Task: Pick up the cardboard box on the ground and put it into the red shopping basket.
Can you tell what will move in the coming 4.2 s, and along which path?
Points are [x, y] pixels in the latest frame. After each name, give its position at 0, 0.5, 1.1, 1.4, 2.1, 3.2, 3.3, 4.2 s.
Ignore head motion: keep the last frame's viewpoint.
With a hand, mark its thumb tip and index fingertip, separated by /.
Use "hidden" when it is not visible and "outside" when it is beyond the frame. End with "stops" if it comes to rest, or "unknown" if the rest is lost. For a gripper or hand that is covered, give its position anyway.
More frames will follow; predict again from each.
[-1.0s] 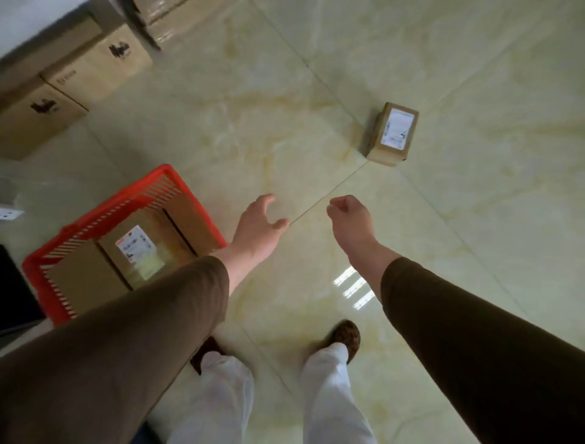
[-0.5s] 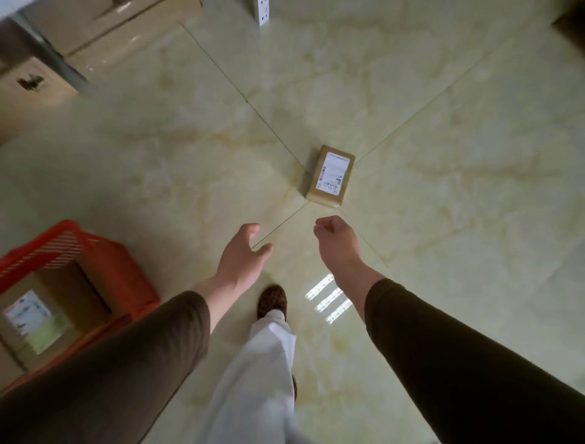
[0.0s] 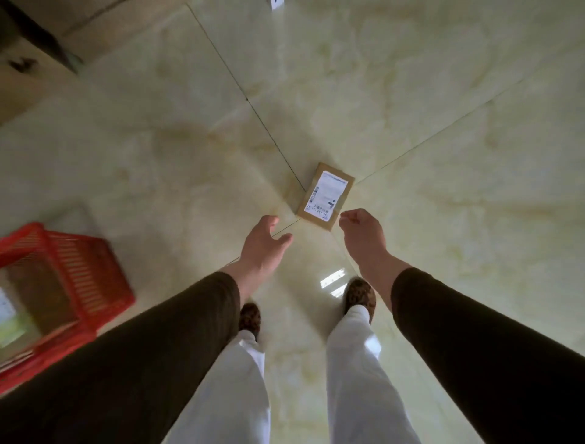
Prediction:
small cardboard box with white shipping label: [324, 196] [323, 196] [285, 193] [208, 216] [16, 313] [8, 300] [17, 301] [30, 299]
left hand: [291, 232]/[277, 217] [313, 213]/[293, 219] [265, 213]/[253, 204] [179, 250]/[159, 226] outside outside outside outside
right hand: [347, 217]/[340, 214] [343, 176]/[344, 164] [308, 172]/[303, 164] [232, 199]/[229, 185] [27, 306]/[28, 292] [19, 336]/[35, 334] [28, 334]/[44, 332] unknown

